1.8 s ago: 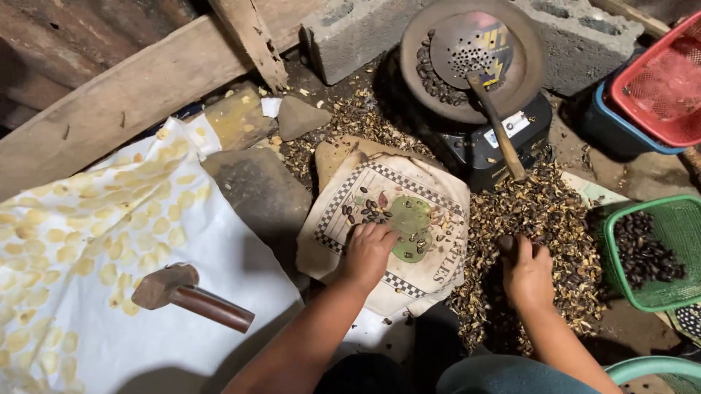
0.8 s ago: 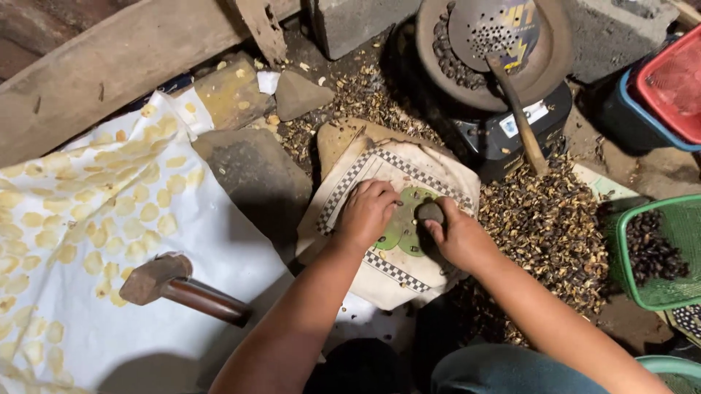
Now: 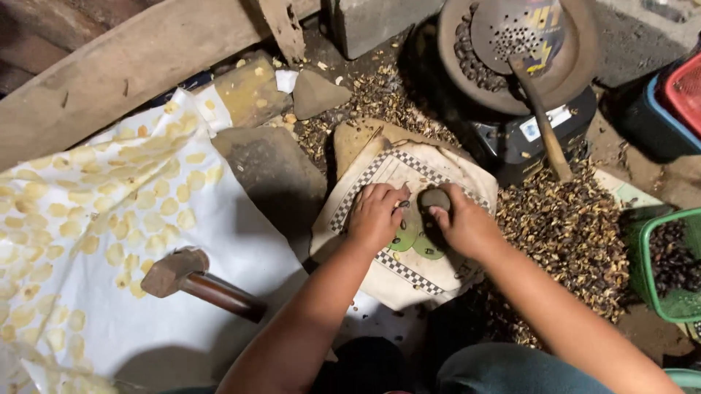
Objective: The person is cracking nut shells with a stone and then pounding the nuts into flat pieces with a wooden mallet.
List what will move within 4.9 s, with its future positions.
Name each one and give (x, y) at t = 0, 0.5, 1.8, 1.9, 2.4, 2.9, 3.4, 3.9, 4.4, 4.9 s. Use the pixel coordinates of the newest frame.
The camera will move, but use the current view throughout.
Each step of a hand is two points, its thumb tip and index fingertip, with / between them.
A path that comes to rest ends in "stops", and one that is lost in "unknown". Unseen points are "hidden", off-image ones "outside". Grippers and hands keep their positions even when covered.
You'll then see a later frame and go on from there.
rounded grey stone: (434, 200) (432, 208) (446, 202) (422, 198) (428, 197) (443, 195) (434, 188) (445, 200) (447, 180) (444, 206)
left hand: (401, 214)/(403, 199) (402, 219)/(402, 200) (392, 206)/(394, 195) (370, 202)/(377, 189) (387, 199)/(388, 190) (410, 203)/(412, 176) (410, 228)/(409, 220) (416, 199)/(417, 192) (406, 243)/(406, 237) (410, 190)/(411, 185)
right hand: (430, 213)/(437, 188) (428, 224)/(433, 196) (438, 215)/(446, 187) (429, 218)/(430, 190) (427, 203)/(436, 185) (439, 208)/(447, 181) (432, 199)/(441, 177) (444, 212)/(453, 186) (440, 189)/(450, 166) (441, 218)/(448, 196)

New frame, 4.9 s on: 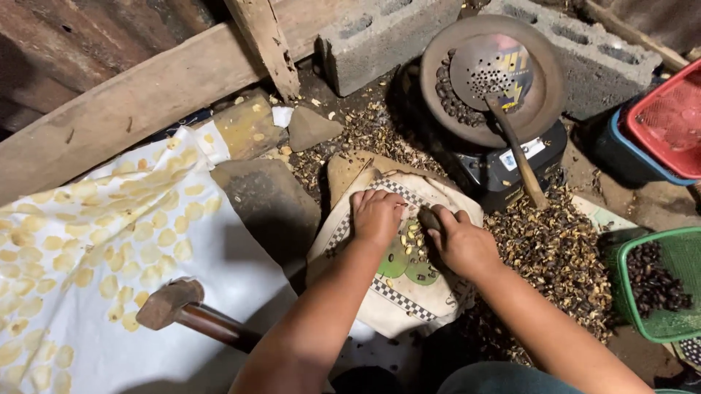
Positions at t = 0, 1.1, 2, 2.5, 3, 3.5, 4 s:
rounded grey stone: (430, 219) (435, 193) (432, 215) (434, 219) (532, 250) (555, 287) (555, 287)
left hand: (400, 206)/(401, 201) (407, 252)/(406, 245) (423, 290)/(419, 283) (423, 292)/(417, 285) (466, 330)/(475, 307) (423, 387)/(438, 358) outside/(205, 391)
right hand: (430, 231)/(436, 210) (433, 204)/(445, 182) (438, 231)/(437, 204) (436, 235)/(439, 212) (528, 250)/(547, 238) (456, 247)/(456, 238) (434, 243)/(433, 235)

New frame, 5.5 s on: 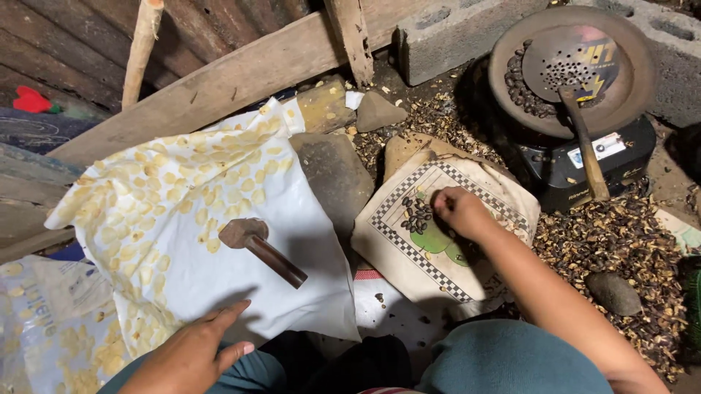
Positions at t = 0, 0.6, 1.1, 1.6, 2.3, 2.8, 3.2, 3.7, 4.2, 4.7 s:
brown mallet: (259, 247) (259, 247) (259, 247) (259, 247) (259, 247) (259, 247) (259, 247) (259, 247) (259, 247) (282, 215)
handful of pale shelled nut kernels: (454, 210) (454, 210) (454, 210) (456, 215) (443, 236) (396, 234) (406, 257) (428, 245) (167, 236) hidden
left hand: (250, 350)/(247, 301) (284, 341)/(287, 305) (438, 244)/(446, 240) (448, 231)/(451, 224) (426, 233)/(436, 241) (392, 218)/(398, 225) (406, 236)/(408, 241) (429, 227)/(441, 230) (160, 213)/(184, 209) (294, 195)/(296, 189)
right hand: (443, 212)/(441, 204) (492, 211)/(488, 210) (478, 216)/(479, 215) (474, 229)/(474, 223) (458, 222)/(453, 219) (440, 245)/(435, 238) (470, 220)/(469, 215) (466, 239)/(460, 216) (295, 277)/(304, 252) (301, 217)/(315, 203)

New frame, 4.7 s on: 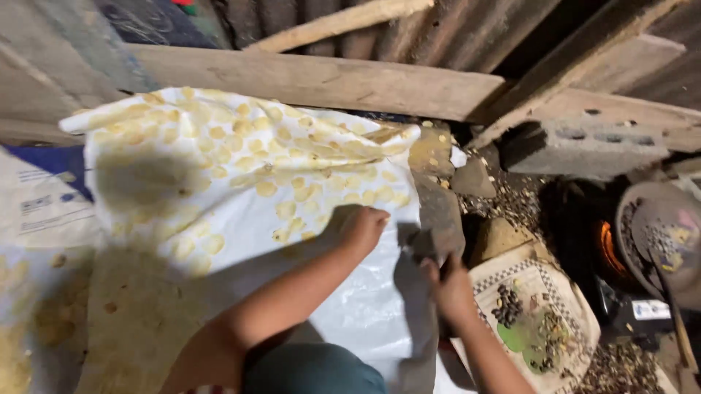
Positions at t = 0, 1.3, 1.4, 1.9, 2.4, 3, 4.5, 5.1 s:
brown mallet: (429, 254) (440, 203) (395, 217) (394, 222) (405, 239) (400, 232) (405, 240) (375, 245)
left hand: (383, 222)/(387, 217) (376, 203)/(379, 182) (359, 204)/(360, 186) (337, 220)/(343, 210) (365, 216)/(371, 202) (329, 220)/(330, 215) (355, 238)/(356, 233) (314, 224)/(319, 214)
right hand: (425, 259)/(438, 249) (420, 214)/(426, 210) (397, 221)/(412, 216) (395, 225)/(412, 215) (412, 248)/(423, 246) (401, 234)/(424, 218) (393, 246)/(395, 234) (371, 248)/(389, 234)

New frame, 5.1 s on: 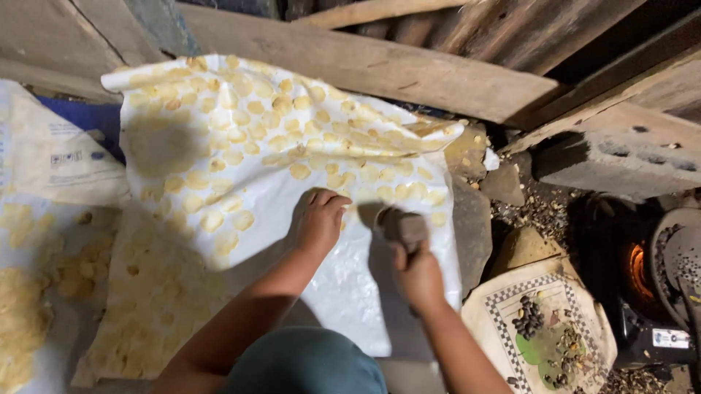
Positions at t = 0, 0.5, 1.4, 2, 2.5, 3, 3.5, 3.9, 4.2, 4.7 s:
brown mallet: (407, 240) (473, 268) (484, 243) (445, 243) (429, 246) (460, 244) (425, 226) (428, 227) (381, 242) (384, 244)
left hand: (343, 209)/(349, 200) (417, 225)/(422, 216) (396, 282)/(405, 271) (366, 240)/(371, 236) (338, 223)/(351, 209) (371, 230)/(382, 202) (334, 218)/(338, 211) (361, 238)/(368, 220) (329, 224)/(328, 200) (340, 226)/(320, 192)
right hand: (399, 242)/(417, 231) (462, 274)/(473, 280) (457, 247)/(473, 243) (435, 244)/(454, 237) (422, 253)/(440, 247) (433, 247)/(437, 241) (409, 242)/(425, 242) (411, 244)/(423, 246) (380, 259)/(394, 246) (380, 250)/(395, 237)

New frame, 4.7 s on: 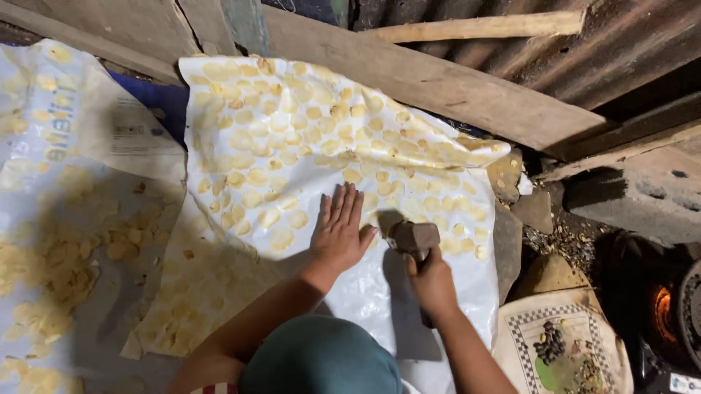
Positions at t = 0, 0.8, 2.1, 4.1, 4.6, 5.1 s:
brown mallet: (415, 247) (446, 236) (594, 281) stops
white plastic sheet with flattened yellow chips: (332, 210) (323, 207) (510, 222) stops
left hand: (373, 225)/(358, 191) (333, 215)/(317, 181) unknown
right hand: (409, 253)/(424, 242) (436, 242)/(456, 237) outside outside outside outside

